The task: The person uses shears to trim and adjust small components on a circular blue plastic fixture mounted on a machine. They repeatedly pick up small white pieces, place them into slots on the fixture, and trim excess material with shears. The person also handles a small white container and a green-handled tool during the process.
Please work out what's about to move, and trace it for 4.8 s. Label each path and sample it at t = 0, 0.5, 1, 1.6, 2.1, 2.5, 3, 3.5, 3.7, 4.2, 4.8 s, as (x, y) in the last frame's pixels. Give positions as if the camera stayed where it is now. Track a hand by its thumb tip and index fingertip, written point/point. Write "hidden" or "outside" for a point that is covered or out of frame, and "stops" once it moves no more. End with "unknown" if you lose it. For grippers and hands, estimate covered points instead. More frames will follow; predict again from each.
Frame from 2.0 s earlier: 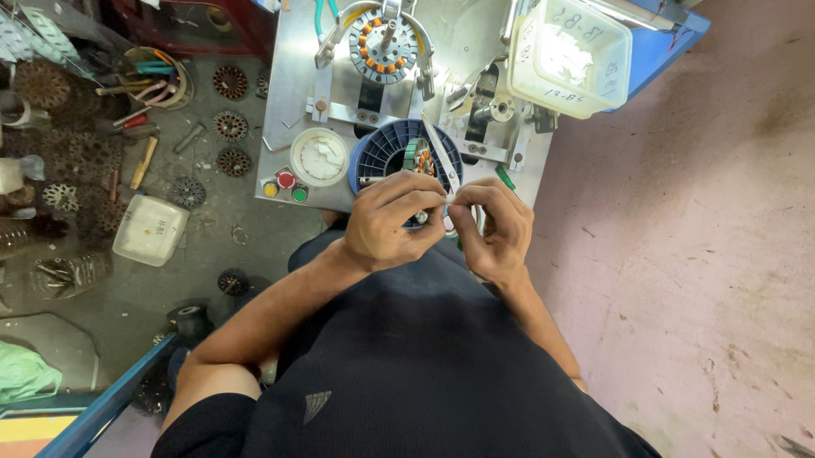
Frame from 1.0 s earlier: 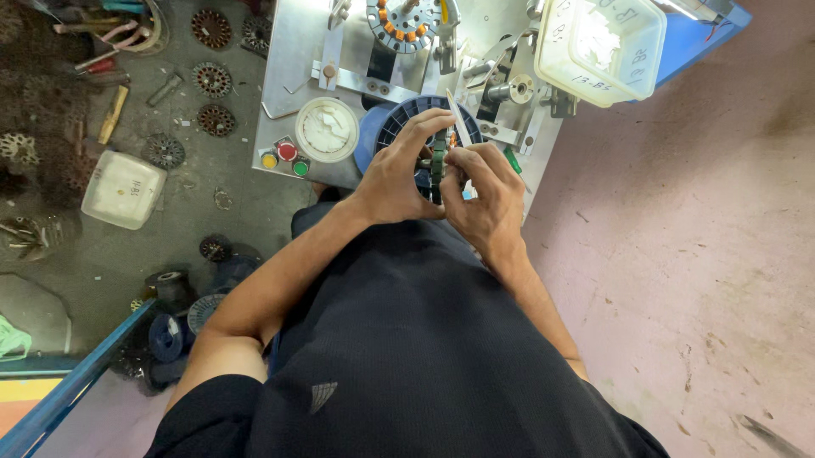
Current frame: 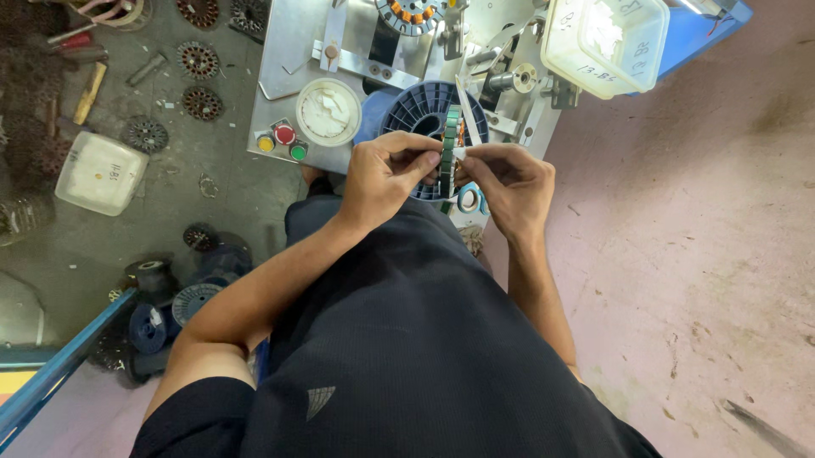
copper-wound green stator with shaft: (451, 154) (447, 164) (437, 155) (440, 145) (486, 159) (502, 169) (511, 205) stops
blue-handled shears: (474, 135) (474, 135) (474, 135) (474, 135) (474, 135) (474, 135) (474, 135) (474, 135) (483, 168) (489, 211) (462, 222)
small white insulation piece: hidden hidden hidden hidden hidden hidden (651, 35) (514, 179) (494, 162) (494, 151) (489, 129)
left hand: (437, 156)/(441, 146) (435, 159)/(439, 150) (430, 158)/(434, 152) (430, 146)/(432, 151) (439, 154)/(438, 153) (431, 155)/(431, 152) (456, 153)/(453, 148) (516, 185)/(517, 170) (489, 163)/(490, 156) (487, 153)/(490, 136) (491, 141)/(494, 119)
right hand: (467, 157)/(470, 148) (455, 160)/(457, 154) (454, 160)/(453, 154) (466, 157)/(466, 149) (597, 49)/(612, 23) (595, 40)/(609, 20) (634, 25)/(636, 20) (513, 187)/(516, 173) (484, 211)/(506, 196) (481, 229)/(493, 217) (431, 272)/(442, 257)

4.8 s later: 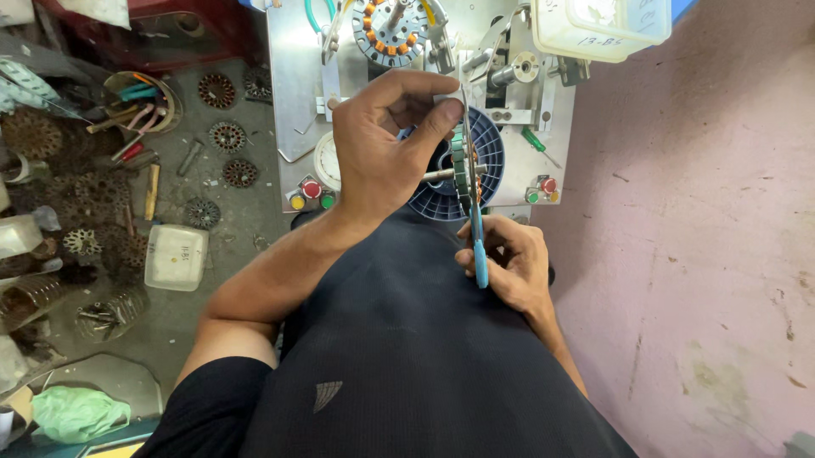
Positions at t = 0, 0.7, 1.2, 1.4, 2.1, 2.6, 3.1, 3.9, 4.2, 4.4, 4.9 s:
copper-wound green stator with shaft: (463, 170) (463, 170) (463, 170) (463, 170) (463, 170) (454, 155) stops
blue-handled shears: (474, 197) (507, 165) (482, 141) stops
small white insulation piece: (452, 97) (447, 113) (483, 178) (483, 176) (475, 161) (463, 147) (465, 153) (470, 158) (466, 159) hidden hidden
left hand: (457, 106)/(455, 86) (459, 130)/(451, 103) (473, 172)/(472, 164) (476, 180)/(476, 171) (469, 178)/(472, 159) (474, 210)/(459, 112) (473, 215)/(462, 115) (449, 164)/(453, 155) (447, 163)/(451, 161) (448, 166)/(451, 161) (450, 159)/(452, 156)
right hand: (456, 251)/(463, 235) (500, 201)/(518, 189) (493, 187)/(497, 172) (492, 180)/(495, 172) (477, 166)/(482, 148) (470, 154)/(467, 142) (474, 160)/(469, 149) (475, 159)/(476, 151) (470, 164)/(472, 157) stops

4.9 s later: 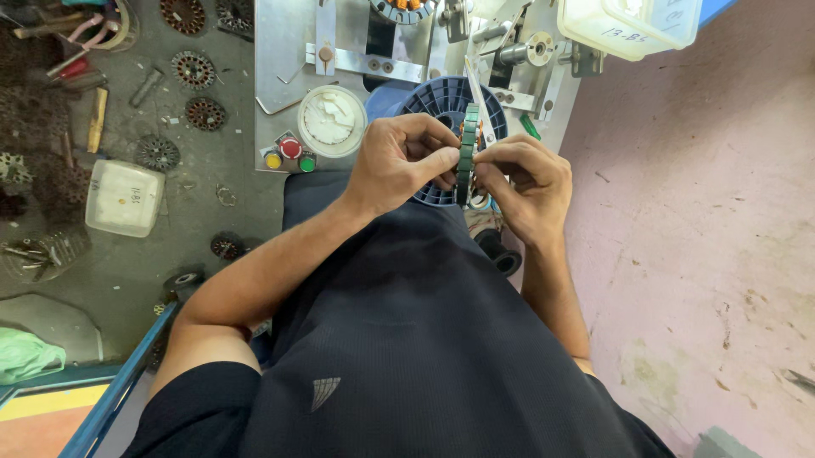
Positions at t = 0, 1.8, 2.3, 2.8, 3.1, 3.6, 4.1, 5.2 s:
blue-handled shears: (488, 131) (488, 131) (488, 131) (497, 180) (597, 205) (573, 172) (571, 189) (593, 158)
small white insulation piece: hidden hidden (524, 129) (469, 141) (265, 151) hidden hidden (377, 196)
left hand: (455, 152)/(458, 148) (522, 107)/(528, 92) (531, 142)/(540, 115) (457, 143)/(461, 124) (266, 137)/(273, 135) (308, 152)/(278, 137) (312, 166)/(288, 147) (375, 195)/(365, 174)

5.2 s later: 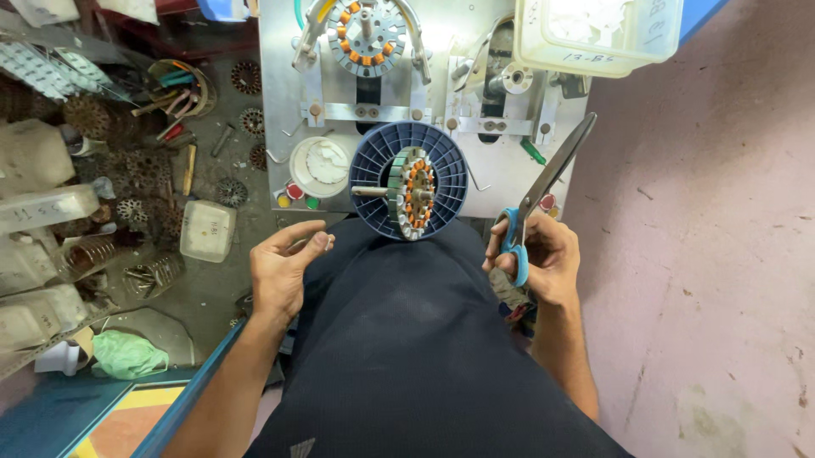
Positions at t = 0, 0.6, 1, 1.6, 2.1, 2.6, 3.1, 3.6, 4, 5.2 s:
copper-wound green stator with shaft: (411, 193) (411, 193) (411, 193) (411, 193) (411, 193) (411, 193) (411, 193) (411, 193) (390, 194) (408, 186)
blue-handled shears: (535, 195) (555, 194) (455, 220) (450, 218) (454, 218) (436, 190) (423, 157) stops
small white insulation piece: (330, 239) (306, 220) (406, 146) (396, 149) (392, 158) (391, 210) (409, 237) (364, 227) (373, 172) (386, 183)
left hand: (325, 239)/(319, 219) (309, 222)/(300, 211) (411, 151)/(406, 134) (392, 153)/(387, 141) (389, 161)/(384, 150) (385, 212)/(386, 200) (399, 242)/(396, 234) (355, 231)/(348, 226) (386, 242)/(367, 134) (355, 184)/(360, 176)
right hand: (497, 263)/(499, 230) (522, 268)/(511, 220) (447, 282)/(446, 243) (440, 284)/(440, 249) (441, 277)/(444, 247) (429, 234)/(437, 219) (420, 244)/(424, 235) (372, 232)/(366, 209) (383, 178)/(377, 163) (392, 184)/(394, 173)

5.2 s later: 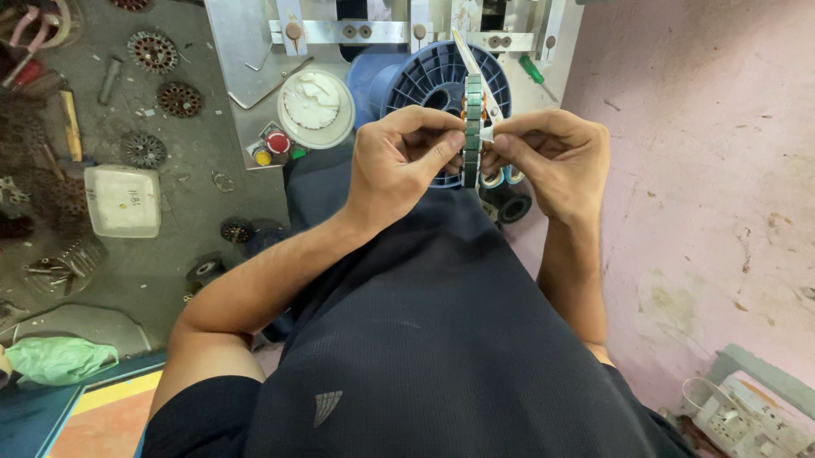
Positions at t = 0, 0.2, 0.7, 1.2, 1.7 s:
right hand: (496, 134)/(498, 121) (487, 136)/(487, 126) (480, 142)/(482, 132) (486, 134)/(485, 128) (489, 122)/(488, 111)

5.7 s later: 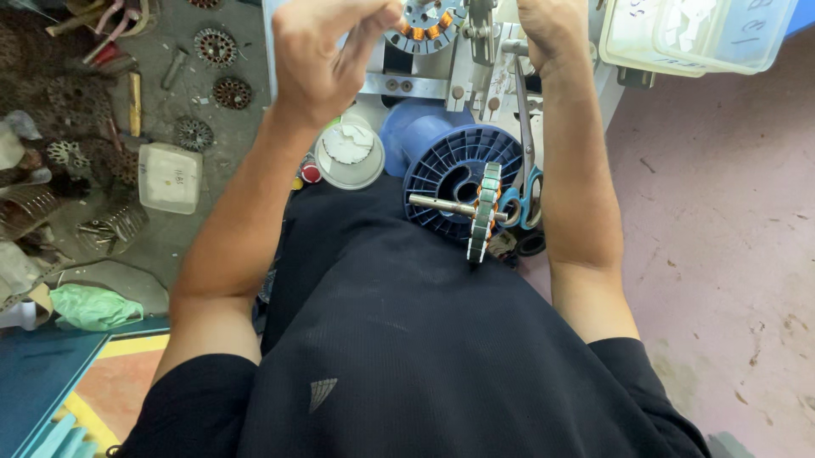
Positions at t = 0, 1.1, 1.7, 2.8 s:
left hand: (388, 12)/(392, 6) (358, 181)/(348, 176) (335, 174)/(311, 166) (314, 168)/(306, 152)
right hand: outside/(527, 1) (489, 159)/(490, 151) (544, 160)/(529, 156) unknown

